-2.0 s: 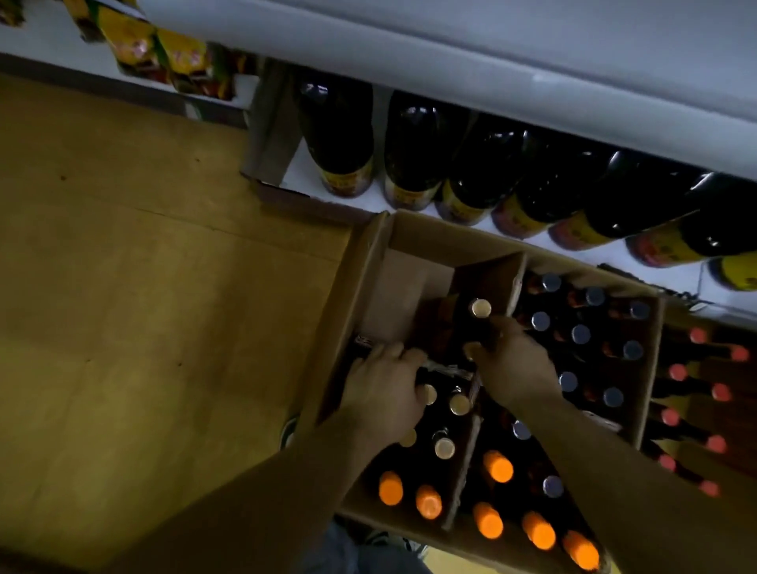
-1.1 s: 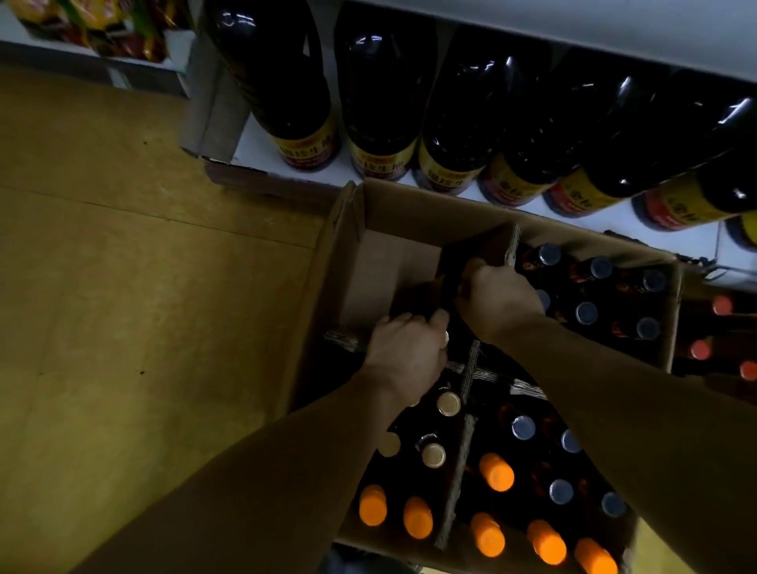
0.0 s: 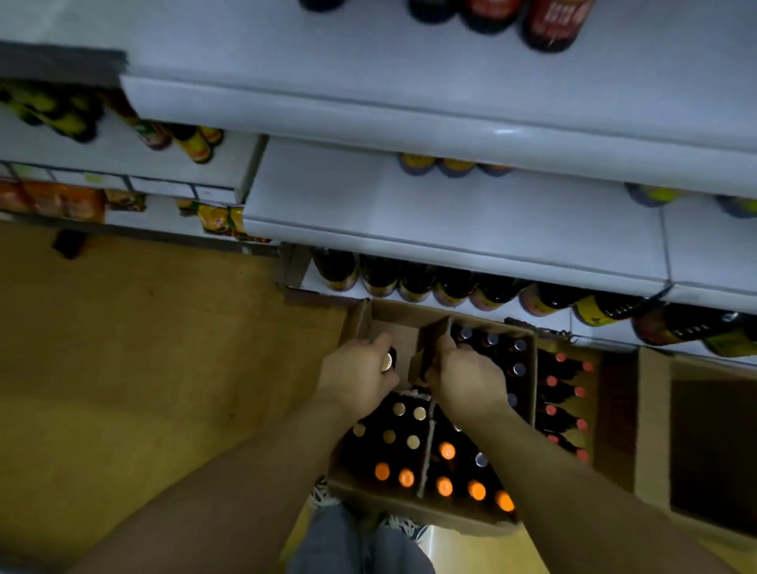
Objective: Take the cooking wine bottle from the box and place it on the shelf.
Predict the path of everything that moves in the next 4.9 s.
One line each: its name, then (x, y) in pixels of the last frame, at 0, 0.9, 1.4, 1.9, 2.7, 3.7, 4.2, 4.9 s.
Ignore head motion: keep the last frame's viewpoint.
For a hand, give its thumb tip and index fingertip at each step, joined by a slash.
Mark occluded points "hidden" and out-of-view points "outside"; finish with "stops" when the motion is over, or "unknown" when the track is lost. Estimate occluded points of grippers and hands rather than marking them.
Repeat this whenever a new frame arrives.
yellow-label cooking wine bottle: (387, 365) (386, 400) hidden hidden hidden hidden outside outside
yellow-label cooking wine bottle: (433, 365) (622, 537) hidden hidden hidden hidden hidden hidden
left hand: (395, 370)/(388, 354) (566, 397)/(470, 315) unknown

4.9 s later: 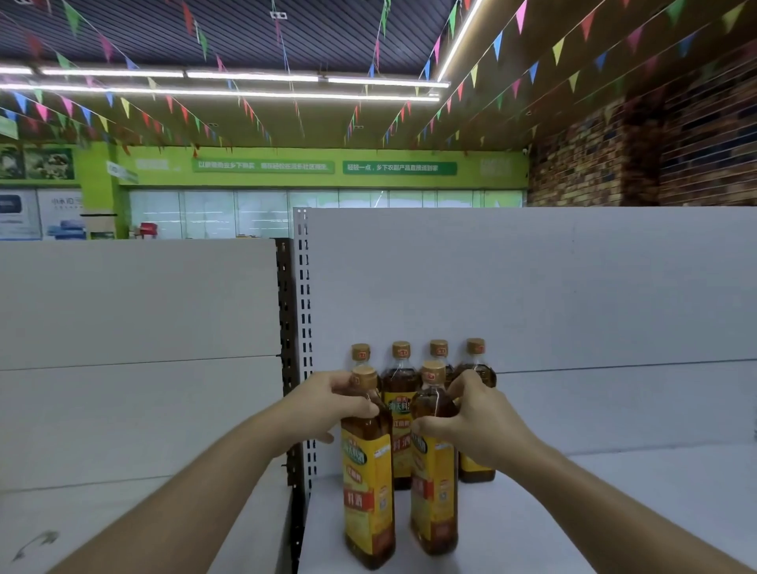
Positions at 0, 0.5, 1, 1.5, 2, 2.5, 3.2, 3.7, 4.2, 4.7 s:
yellow-label cooking wine bottle: (368, 473) (359, 449) (366, 442) (365, 438) (366, 432) (365, 448) stops
yellow-label cooking wine bottle: (434, 466) (426, 449) (410, 439) stops
left hand: (377, 405)/(377, 395) (376, 384)/(364, 381) (383, 379)/(358, 366) (385, 385)/(348, 374) (372, 499)/(352, 457) outside unknown
right hand: (412, 421)/(451, 394) (427, 416)/(427, 375) (412, 402)/(417, 364) (417, 410)/(429, 385) (450, 536)/(459, 491) outside unknown

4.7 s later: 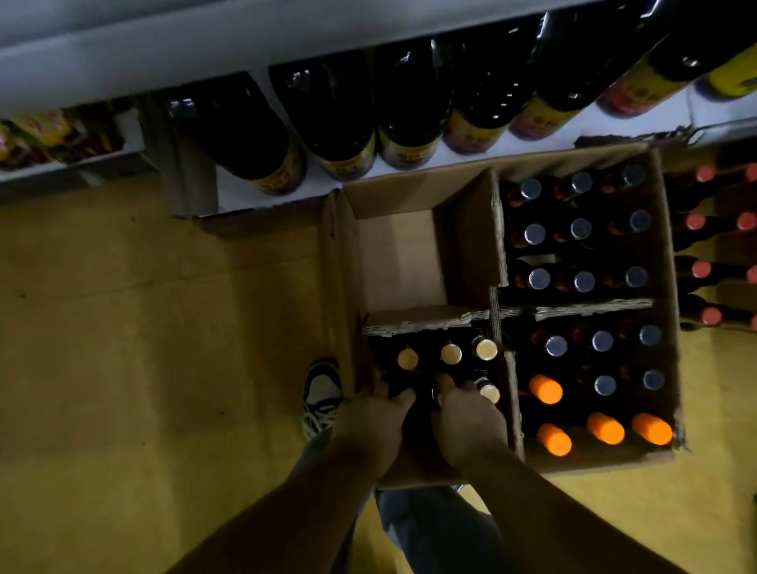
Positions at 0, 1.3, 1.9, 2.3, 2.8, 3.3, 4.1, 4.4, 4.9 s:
yellow-label cooking wine bottle: (393, 408) (409, 483) hidden hidden hidden hidden hidden hidden hidden
yellow-label cooking wine bottle: (442, 400) (496, 491) hidden hidden hidden hidden hidden hidden hidden
left hand: (400, 417)/(411, 385) (423, 549)/(438, 496) unknown
right hand: (437, 400)/(436, 371) (504, 525)/(520, 447) unknown

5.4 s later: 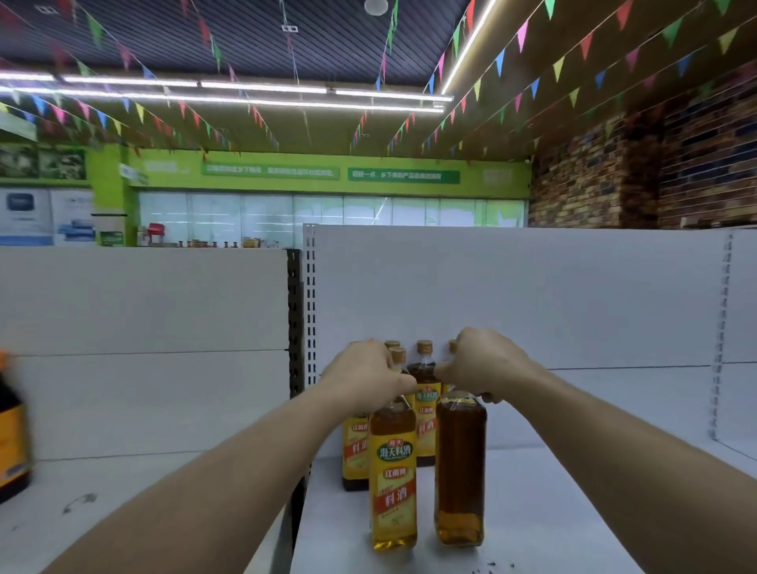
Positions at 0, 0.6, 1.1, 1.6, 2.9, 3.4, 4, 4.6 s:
yellow-label cooking wine bottle: (393, 467) (407, 453) (405, 450) (406, 449) (443, 431) (437, 418) (437, 416) (408, 434)
yellow-label cooking wine bottle: (460, 464) (457, 446) (456, 450) (482, 453) (483, 430) (474, 416) (471, 413) (441, 434)
left hand: (408, 382)/(388, 385) (416, 380)/(401, 383) (425, 380)/(406, 379) (423, 463)/(403, 435) (446, 455)/(431, 448) (435, 440)/(424, 449) (424, 458)/(420, 465) outside/(443, 548)
right hand: (445, 367)/(465, 375) (443, 366)/(462, 375) (449, 373)/(463, 374) (483, 386)/(469, 386) (480, 439)/(493, 421) (471, 425)/(482, 410) (479, 450)/(485, 445) outside/(511, 558)

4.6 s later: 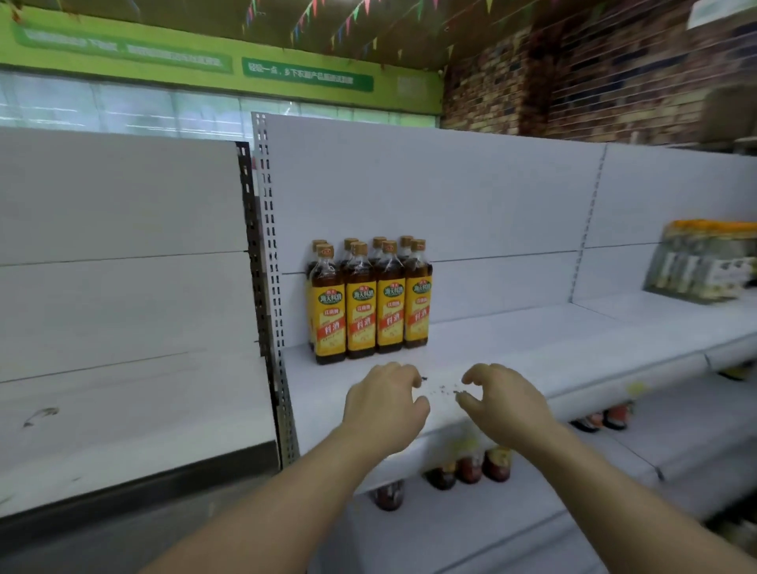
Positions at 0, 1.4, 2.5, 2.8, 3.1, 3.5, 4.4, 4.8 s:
left hand: (424, 387)/(420, 373) outside outside outside outside outside outside outside
right hand: (458, 387)/(463, 374) outside outside outside outside outside outside outside

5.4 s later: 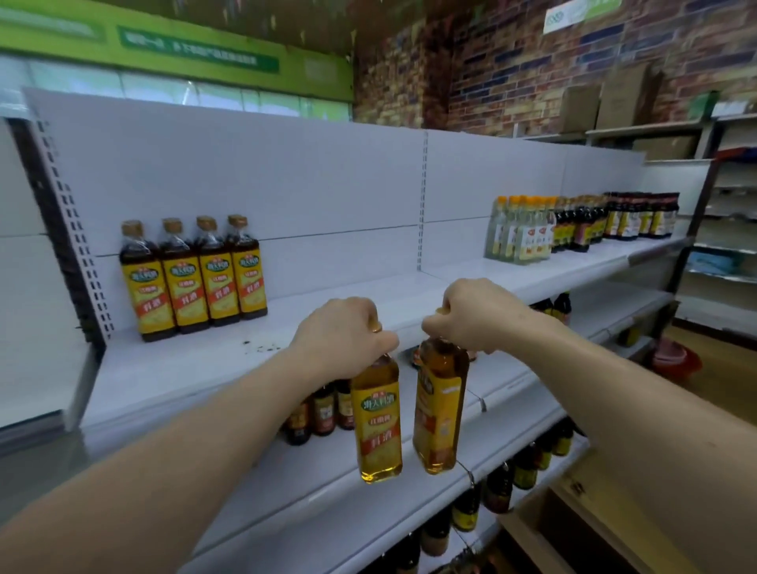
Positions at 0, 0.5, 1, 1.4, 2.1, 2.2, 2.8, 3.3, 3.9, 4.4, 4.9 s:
yellow-label cooking wine bottle: (377, 412) (235, 332) (115, 290) (100, 296) (136, 290) (137, 291) (135, 292) (144, 290) (145, 287) (138, 292) (138, 292)
yellow-label cooking wine bottle: (440, 402) (307, 332) (180, 290) (163, 289) (186, 284) (185, 285) (182, 286) (182, 282) (181, 280) (176, 285) (176, 285)
left hand: (388, 332)/(371, 334) (257, 229)/(238, 240) (143, 196)/(118, 211) (127, 221)/(98, 226) (144, 238)/(133, 238) (145, 238)/(135, 238) (159, 287)/(124, 277) (162, 292)/(142, 289) (158, 303)/(133, 307) (173, 356)/(171, 344) (278, 441)/(283, 412)
right hand: (430, 322)/(456, 330) (304, 238)/(320, 255) (190, 204)/(199, 220) (163, 218)/(182, 230) (171, 234)/(190, 237) (171, 235)/(190, 237) (167, 271)/(196, 255) (175, 271)/(197, 251) (193, 290)/(203, 285) (223, 345)/(242, 333) (316, 422)/(342, 407)

